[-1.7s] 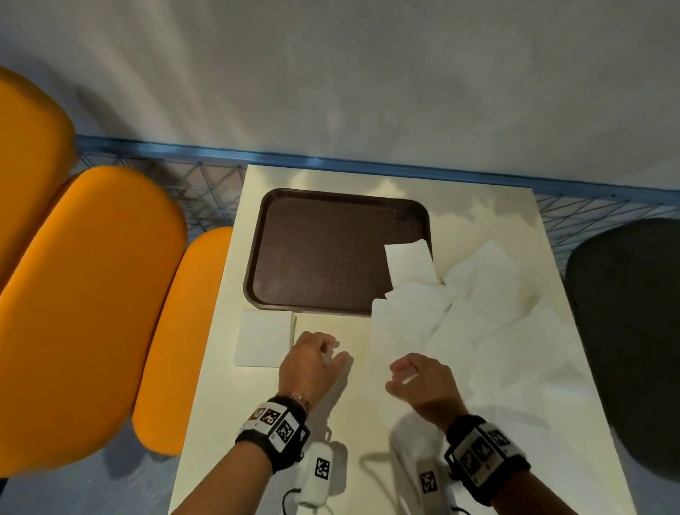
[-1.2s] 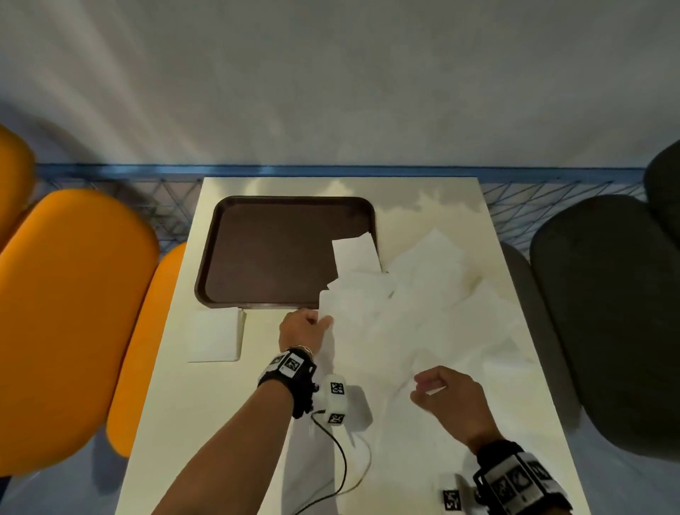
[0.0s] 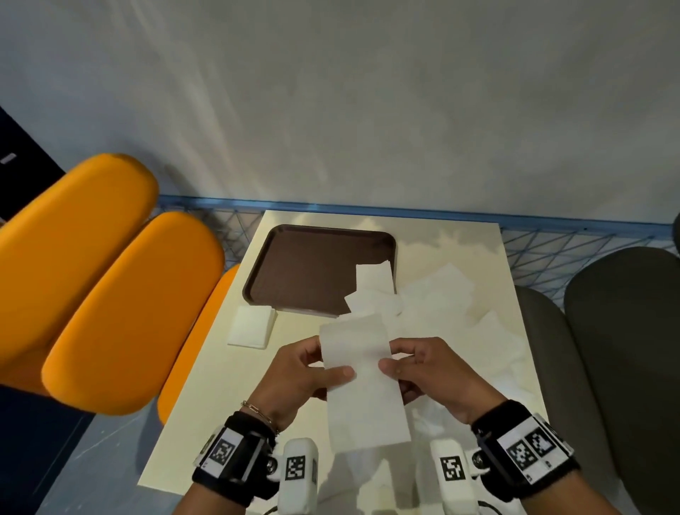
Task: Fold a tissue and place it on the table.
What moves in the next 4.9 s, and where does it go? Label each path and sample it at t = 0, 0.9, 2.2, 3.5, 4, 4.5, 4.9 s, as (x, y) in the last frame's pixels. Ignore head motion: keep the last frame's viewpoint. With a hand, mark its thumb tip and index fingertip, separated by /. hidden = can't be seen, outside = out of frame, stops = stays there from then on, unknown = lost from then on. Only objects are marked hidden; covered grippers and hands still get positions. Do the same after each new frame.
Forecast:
white paper tissue: (363, 382) (315, 345) (290, 348) (314, 325) (302, 331) (303, 339) (293, 363)
left hand: (352, 371)/(350, 345) (325, 380)/(316, 350) (290, 337)/(293, 329) (292, 311)/(295, 294) (279, 308)/(287, 310) (279, 318)/(286, 321) (267, 346)/(274, 350)
right hand: (380, 362)/(372, 358) (350, 329)/(328, 325) (306, 326)/(313, 325) (323, 300)/(331, 288) (327, 308)/(333, 293) (325, 323)/(336, 295) (310, 361)/(317, 332)

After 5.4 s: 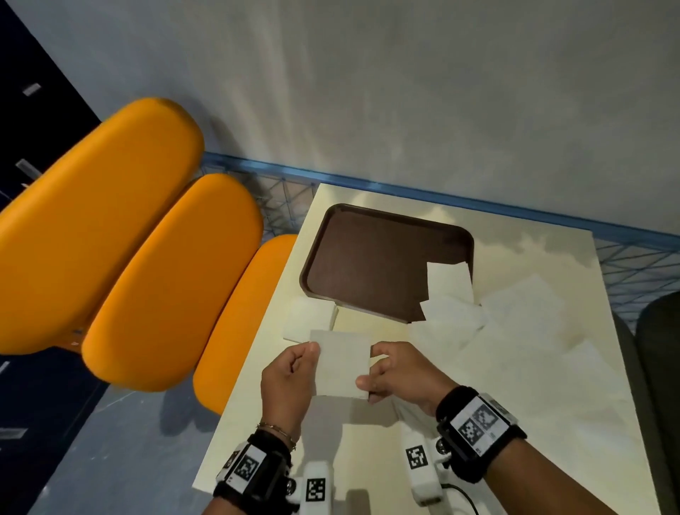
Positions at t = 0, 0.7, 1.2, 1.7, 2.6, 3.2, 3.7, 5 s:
white paper tissue: (341, 364) (309, 316) stops
white paper tissue: (450, 323) (450, 323) (450, 323) (450, 323) (517, 395) (534, 440) (521, 462) (457, 461)
left hand: (314, 345)/(321, 349) (295, 313)/(290, 319) (297, 319)/(291, 317) (376, 326)/(374, 318) (513, 393)/(515, 367) (511, 418)/(513, 419) (457, 423)/(491, 430) (452, 439)/(442, 421)
right hand: (359, 383)/(360, 362) (316, 337)/(327, 321) (315, 339)/(329, 322) (428, 381)/(434, 369) (545, 389)/(518, 387) (554, 434)/(541, 406) (567, 440)/(547, 429) (491, 463)/(492, 416)

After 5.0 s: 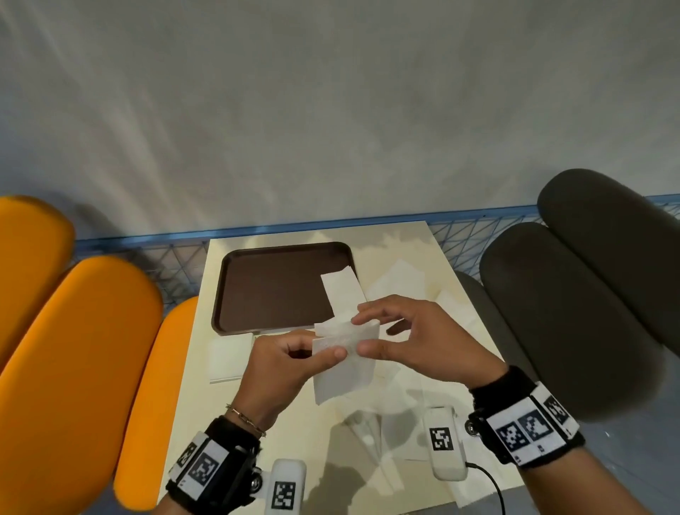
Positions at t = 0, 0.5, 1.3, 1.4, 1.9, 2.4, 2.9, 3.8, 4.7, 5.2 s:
white paper tissue: (344, 362) (352, 350) (358, 325) (357, 323) (349, 324) (330, 322) (331, 331) (350, 343) (318, 359) (236, 358)
left hand: (339, 352)/(333, 349) (329, 333)/(330, 323) (330, 316)/(320, 295) (330, 314)/(319, 294) (315, 312)/(306, 288) (296, 309)/(306, 298) (299, 312)/(315, 308) (315, 312)/(324, 311) (289, 344)/(293, 346) (225, 360)/(226, 367)
right hand: (357, 347)/(353, 323) (364, 323)/(378, 330) (364, 297)/(375, 308) (364, 295)/(375, 307) (349, 296)/(349, 283) (331, 292)/(331, 287) (326, 299)/(328, 290) (369, 312)/(368, 294) (339, 366)/(338, 350) (257, 374)/(256, 357)

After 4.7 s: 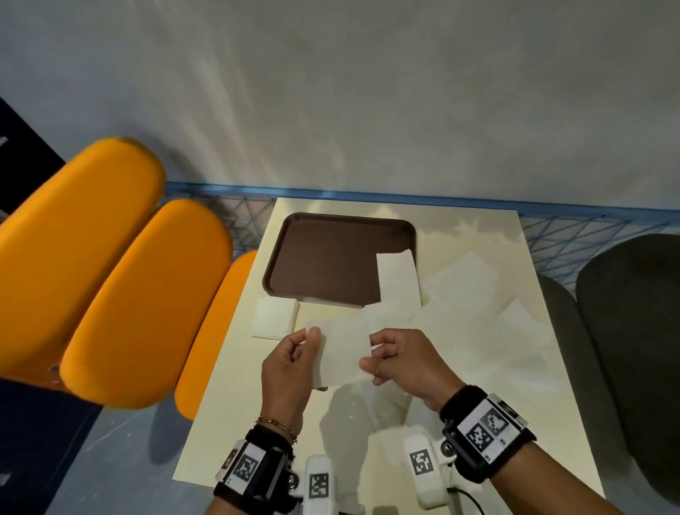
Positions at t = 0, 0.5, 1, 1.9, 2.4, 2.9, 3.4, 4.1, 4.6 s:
white paper tissue: (341, 351) (271, 322) (271, 313) stops
white paper tissue: (389, 317) (389, 317) (389, 317) (389, 317) (388, 332) (402, 341) (413, 357) (398, 343) (371, 328)
left hand: (314, 329)/(318, 331) (262, 322)/(262, 328) (264, 315)/(260, 321) (380, 320)/(377, 295) (394, 309)/(386, 311) (380, 287)/(381, 285) (396, 353)/(401, 355) (362, 325)/(379, 328) (345, 307)/(361, 316)
right hand: (362, 363)/(366, 347) (287, 343)/(290, 326) (283, 331)/(289, 320) (413, 398)/(407, 389) (443, 382)/(446, 371) (407, 332)/(402, 325) (427, 338)/(411, 331) (441, 312)/(425, 320) (414, 302)/(407, 299)

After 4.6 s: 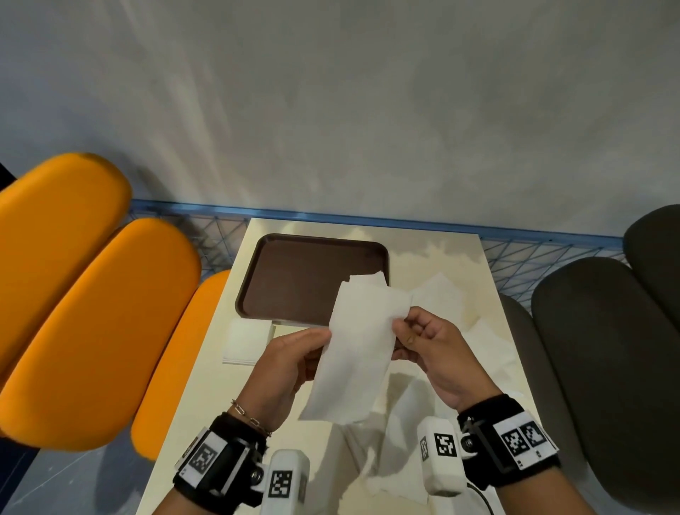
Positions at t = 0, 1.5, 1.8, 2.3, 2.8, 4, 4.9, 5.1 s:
white paper tissue: (355, 351) (377, 351) (378, 348) (375, 353) (378, 364) (378, 371) (365, 390) (365, 371)
left hand: (330, 332)/(344, 340) (351, 343)/(353, 345) (354, 342)/(348, 328) (353, 345)/(343, 320) (357, 356)/(360, 365) (355, 349)/(359, 358) (345, 362)/(351, 354) (345, 342)/(350, 334)
right hand: (395, 324)/(388, 322) (399, 363)/(403, 358) (401, 354)/(401, 359) (400, 336)/(403, 353) (420, 312)/(403, 322) (400, 362)/(396, 361) (402, 370)/(385, 358) (410, 356)/(387, 348)

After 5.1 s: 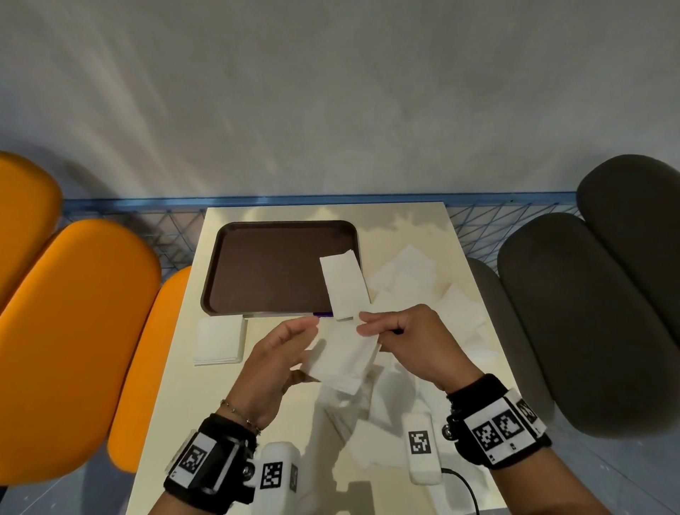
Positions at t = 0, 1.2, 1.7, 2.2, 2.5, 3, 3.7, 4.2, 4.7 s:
white paper tissue: (342, 356) (339, 355) (334, 356) (328, 354) (332, 353) (342, 353) (343, 357) (356, 362) (330, 377)
left hand: (317, 331)/(322, 321) (333, 343)/(329, 340) (331, 345)/(327, 336) (314, 328)/(313, 318) (311, 325)/(307, 313) (313, 323)/(309, 299) (312, 323)/(301, 294) (317, 334)/(311, 315) (287, 357)/(281, 343)
right hand: (386, 335)/(362, 331) (364, 354)/(362, 332) (355, 336)/(362, 329) (350, 335)/(354, 327) (352, 325)/(358, 324) (351, 325)/(363, 326) (358, 334)/(354, 318) (382, 315)/(376, 319) (351, 376)/(357, 377)

